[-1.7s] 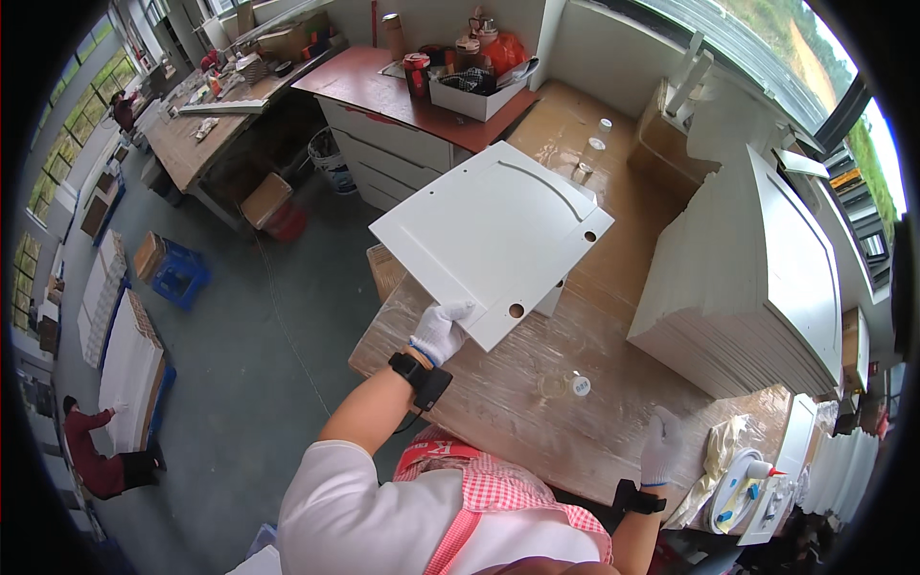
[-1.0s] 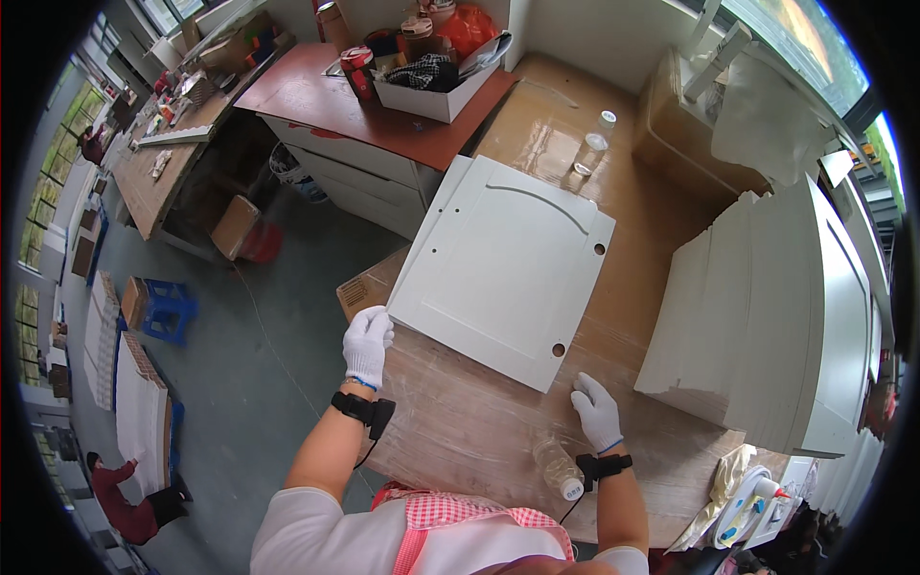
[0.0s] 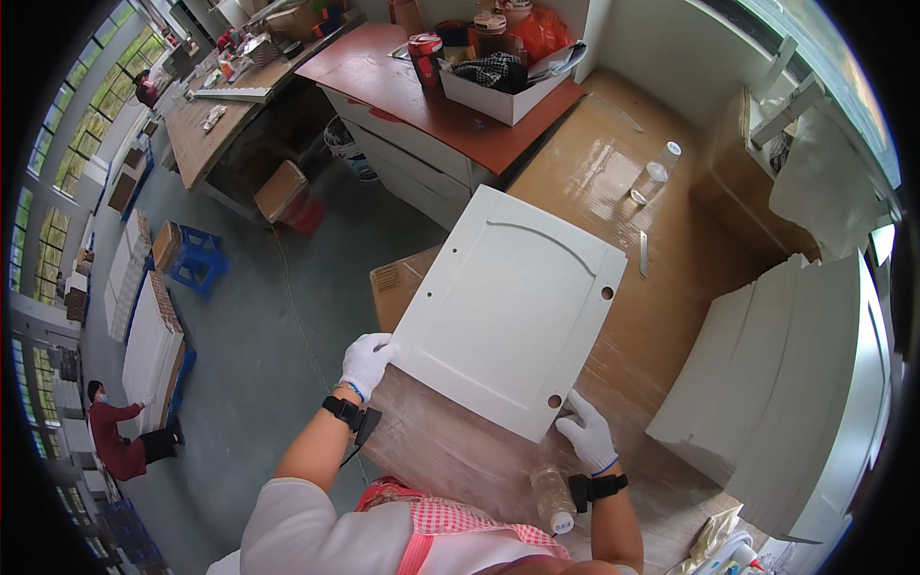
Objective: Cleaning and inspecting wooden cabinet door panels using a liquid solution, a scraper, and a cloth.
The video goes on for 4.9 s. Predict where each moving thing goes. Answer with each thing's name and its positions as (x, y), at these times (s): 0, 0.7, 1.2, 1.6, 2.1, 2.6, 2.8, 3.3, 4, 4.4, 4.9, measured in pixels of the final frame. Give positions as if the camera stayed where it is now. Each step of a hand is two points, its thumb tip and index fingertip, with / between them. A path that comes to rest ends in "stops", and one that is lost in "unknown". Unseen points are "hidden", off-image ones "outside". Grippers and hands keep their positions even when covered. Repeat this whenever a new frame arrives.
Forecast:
left hand: (391, 346)/(389, 338) (339, 239)/(347, 238) (363, 184)/(371, 177) (456, 145)/(465, 132) (483, 149)/(484, 150) (504, 111)/(505, 107) (508, 102)/(513, 103) (513, 85)/(524, 83) (433, 272)/(439, 253) (428, 302)/(440, 292) (416, 311)/(425, 298)
right hand: (561, 421)/(571, 391) (550, 536)/(548, 536) (388, 414)/(393, 409) (414, 381)/(421, 377) (427, 360)/(436, 360) (426, 295)/(434, 298) (412, 300)/(420, 302) (378, 339)/(386, 343) (307, 538)/(315, 538) (411, 526)/(421, 523) (528, 439)/(557, 438)

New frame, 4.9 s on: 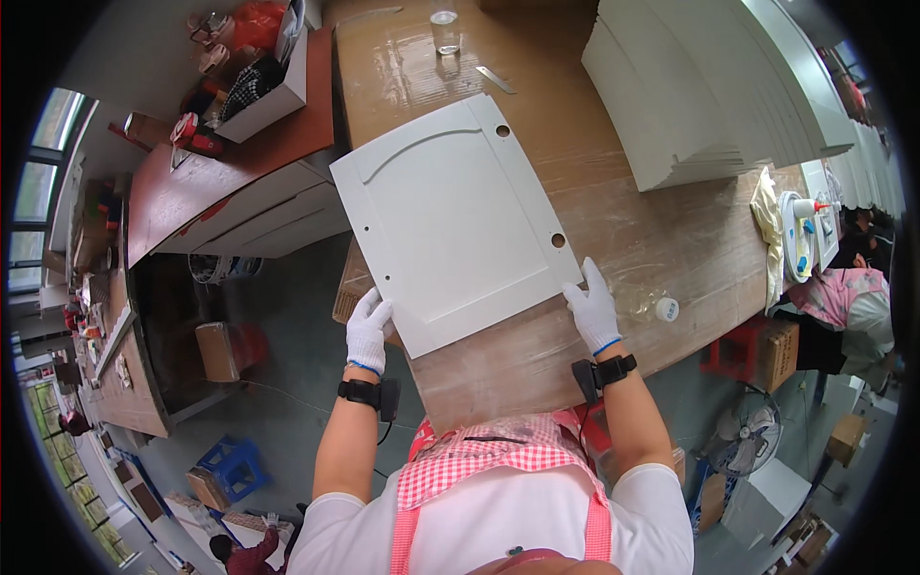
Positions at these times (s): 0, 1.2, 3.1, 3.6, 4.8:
white cabinet door panel with hinge holes: (457, 223) (490, 220) stops
white cabinet door panel with arched recess: (805, 79) (805, 79) (788, 96) (785, 110) (837, 155)
clear bottle of yellowish solution: (648, 303) (634, 290) hidden (570, 170) (570, 170)
left hand: (387, 302)/(382, 287) (633, 309)/(623, 264) (802, 122)/(787, 94) (744, 89)/(726, 57) (816, 339)/(805, 340)
right hand: (567, 287)/(584, 263) (742, 310)/(741, 295) (854, 146)/(842, 128) (858, 165)/(856, 141) (857, 187)/(850, 165)

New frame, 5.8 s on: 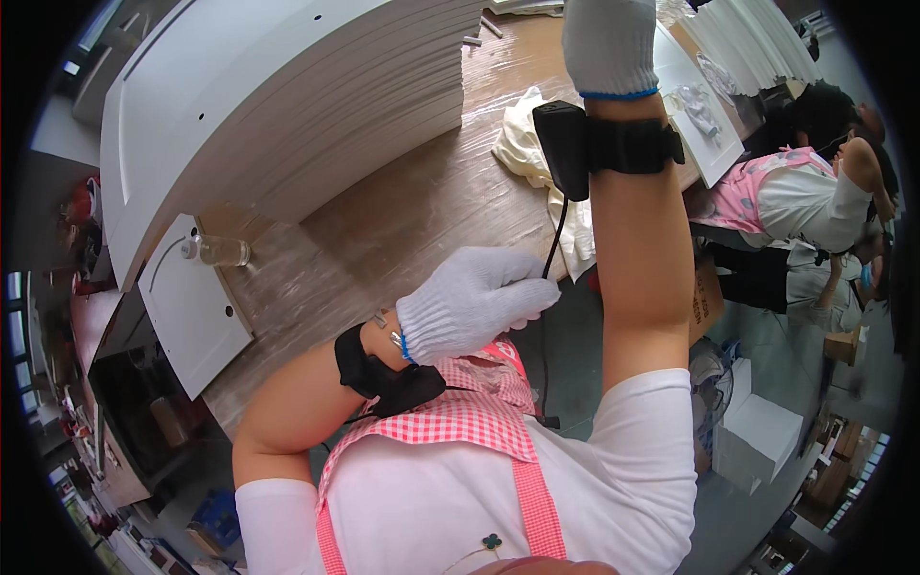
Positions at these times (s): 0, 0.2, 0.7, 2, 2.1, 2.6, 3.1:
white cabinet door panel with arched recess: (201, 79) (199, 80) (206, 75) (255, 33) (255, 34) (216, 66) (389, 281)
left hand: (550, 294)/(535, 313) (551, 291)/(530, 308) (552, 283)/(537, 304) (177, 284)/(213, 264) (114, 309)/(144, 274) (94, 262)/(108, 249) (337, 435)/(329, 397)
right hand: outside outside outside outside outside outside (588, 294)/(578, 274)

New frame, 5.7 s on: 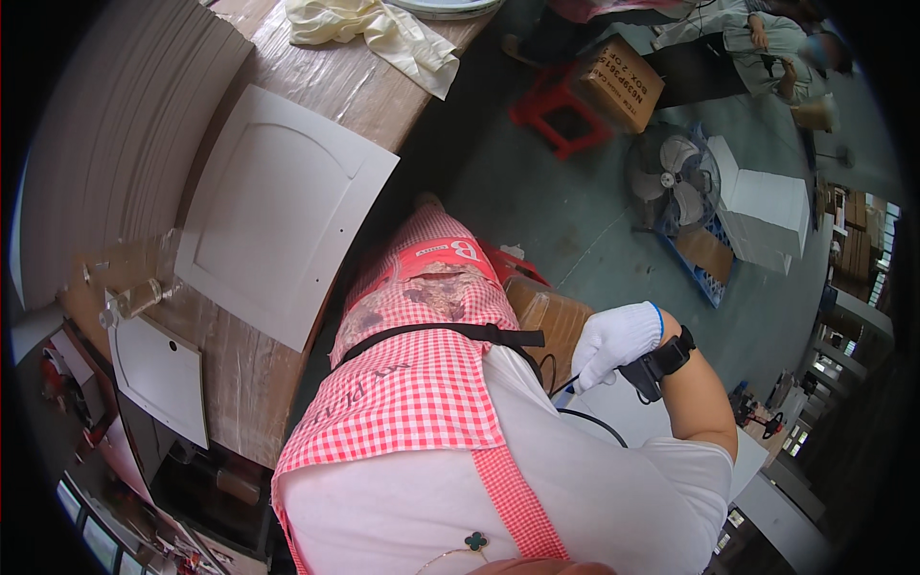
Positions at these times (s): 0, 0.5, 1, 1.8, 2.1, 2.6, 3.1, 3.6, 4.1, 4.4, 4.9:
clear bottle of yellowish solution: (137, 298) (137, 298) (137, 298) (137, 298) (137, 298) (137, 298) (137, 298) (158, 289) (206, 208) (213, 170) (152, 311)
pale yellow cloth: (374, 32) (374, 32) (374, 32) (374, 32) (360, 6) (334, 101) (405, 73) (394, 94) (393, 107) (405, 92) (330, 73)
right hand: (583, 387)/(582, 387) (584, 348)/(584, 345) (567, 316)/(566, 311) (371, 40)/(373, 28) (338, 33)/(332, 8) (294, 112)/(285, 106) (337, 86)/(325, 73) (323, 122)/(309, 97) (325, 97)/(310, 85) (324, 69)/(316, 61) (253, 80)/(251, 71)

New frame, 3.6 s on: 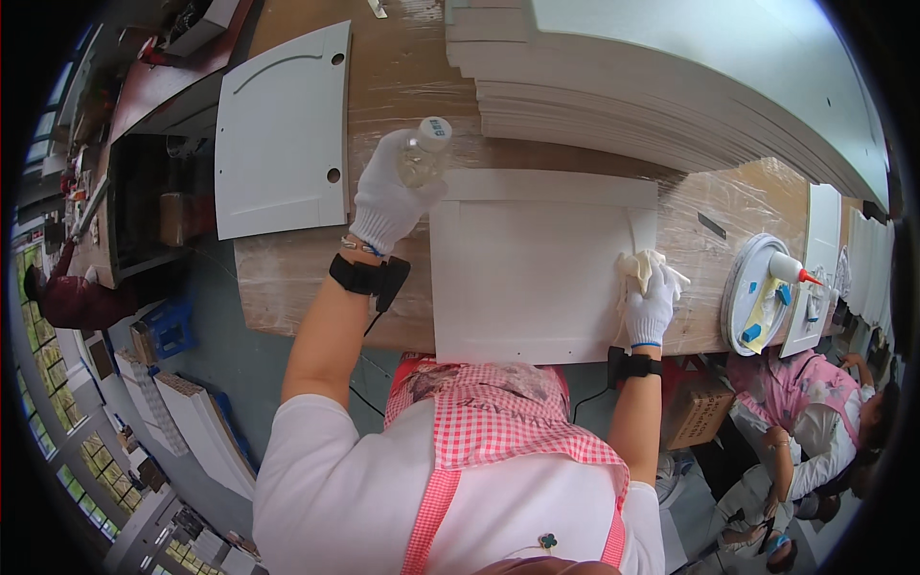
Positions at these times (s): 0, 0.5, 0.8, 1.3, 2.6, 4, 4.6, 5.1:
clear bottle of yellowish solution: (423, 155) (542, 199) (583, 196) (387, 151) (376, 151) stops
pale yellow cloth: (643, 273) (673, 286) (704, 294) (703, 229) (621, 220) (536, 203) (577, 216) (578, 238)
left hand: (444, 173)/(414, 133) (524, 210)/(525, 189) (576, 207)/(583, 184) (407, 154)/(371, 127) (462, 267)/(421, 226) (472, 266)/(430, 224) (473, 266)/(433, 225) (462, 279)/(419, 237)
right hand: (633, 277)/(653, 256) (658, 280)/(666, 259) (685, 280)/(689, 263) (672, 211)/(678, 201) (576, 194)/(574, 188) (559, 179)/(574, 179) (592, 194)/(602, 183) (540, 185)/(545, 179)

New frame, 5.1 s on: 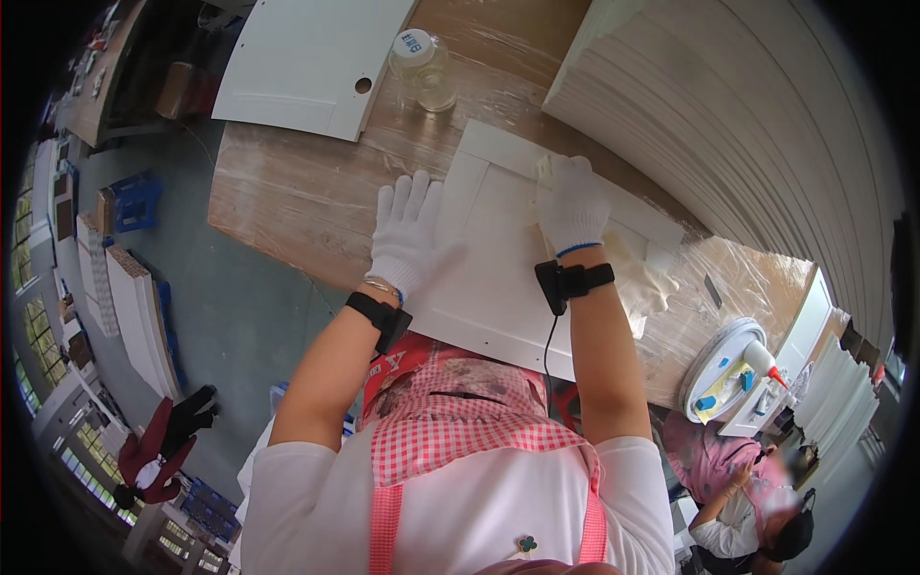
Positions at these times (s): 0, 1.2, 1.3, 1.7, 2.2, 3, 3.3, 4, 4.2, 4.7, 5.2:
pale yellow cloth: (611, 252) (525, 328) (559, 342) (527, 384) (558, 366) (601, 347) (598, 352) (605, 351) (607, 356) (607, 356) (505, 349)
left hand: (453, 244)/(425, 184) (413, 302)/(431, 250) (407, 302)/(424, 247) (400, 293)/(416, 237) (414, 283)/(420, 222) unknown
right hand: (570, 181)/(577, 176) (453, 333)/(458, 326) (521, 356)/(529, 352) (574, 363)/(582, 361) (569, 364)/(578, 362) (607, 342)/(614, 338) (604, 347)/(611, 343) (628, 337)/(632, 337) (631, 331)/(634, 335) (632, 329)/(635, 332) (524, 349)/(534, 343)

